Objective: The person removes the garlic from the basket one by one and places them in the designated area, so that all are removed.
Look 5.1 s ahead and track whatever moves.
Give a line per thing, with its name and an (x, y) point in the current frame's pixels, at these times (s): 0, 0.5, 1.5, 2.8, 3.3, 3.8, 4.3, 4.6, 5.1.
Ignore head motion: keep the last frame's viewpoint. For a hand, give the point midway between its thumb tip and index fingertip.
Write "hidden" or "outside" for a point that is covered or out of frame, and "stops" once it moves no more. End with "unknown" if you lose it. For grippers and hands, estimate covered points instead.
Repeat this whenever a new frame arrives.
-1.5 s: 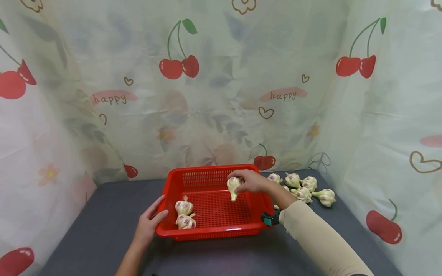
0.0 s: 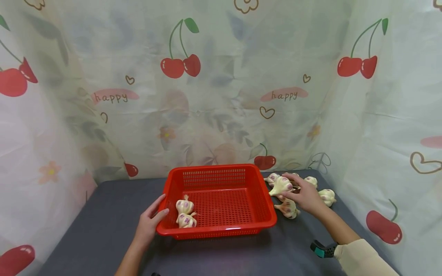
white garlic bulb: (282, 186) (301, 193) (315, 209) (316, 213) stops
right hand: (279, 183) (298, 189) (310, 205) (302, 186) (284, 173) (266, 167) (245, 165) (235, 168) (220, 181)

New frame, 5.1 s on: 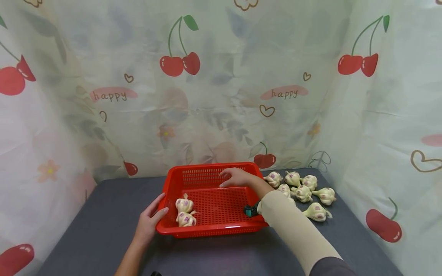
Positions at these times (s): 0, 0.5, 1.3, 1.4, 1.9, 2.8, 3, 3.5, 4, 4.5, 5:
white garlic bulb: (184, 205) (184, 205) (182, 204) (183, 205) (190, 205) (214, 198) (220, 196) (228, 184) (239, 176) (255, 166) (268, 167)
right hand: (220, 179) (205, 189) (181, 201) (181, 202) (187, 199) (210, 193) (214, 191) (223, 179) (235, 170) (252, 164) (265, 164)

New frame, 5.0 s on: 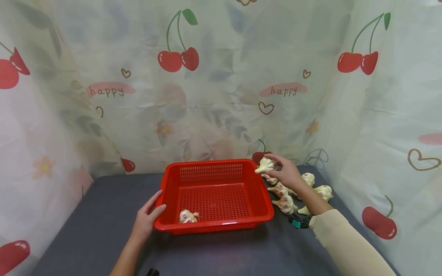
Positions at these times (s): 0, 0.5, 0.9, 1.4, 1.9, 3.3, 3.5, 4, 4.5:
white garlic bulb: (267, 165) (289, 172) (308, 182) (319, 194) (316, 208) (327, 212) stops
right hand: (264, 162) (285, 169) (304, 178) (312, 191) (313, 207) (320, 208) (320, 206) (323, 202) (309, 180)

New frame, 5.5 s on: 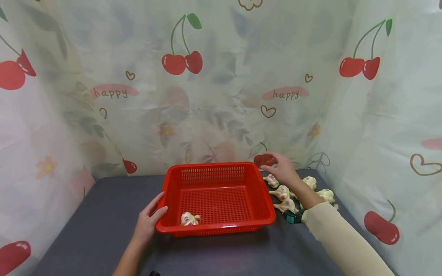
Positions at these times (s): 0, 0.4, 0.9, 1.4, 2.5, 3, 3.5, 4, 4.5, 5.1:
white garlic bulb: (189, 219) (189, 219) (189, 219) (189, 219) (189, 219) (188, 220) (191, 214) (200, 199) (219, 190) (251, 185)
right hand: (261, 159) (242, 161) (224, 170) (208, 184) (183, 210) (186, 218) (189, 209) (199, 194) (219, 184) (252, 181)

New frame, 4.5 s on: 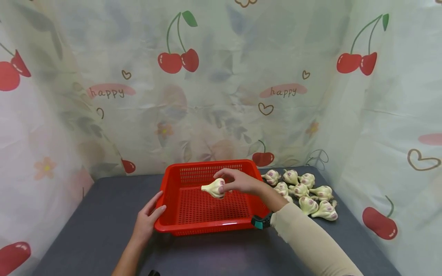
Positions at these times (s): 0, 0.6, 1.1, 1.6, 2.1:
white garlic bulb: (217, 189) (250, 183) (275, 184) (289, 205) hidden
right hand: (217, 183) (250, 179) (274, 183) (288, 203) unknown

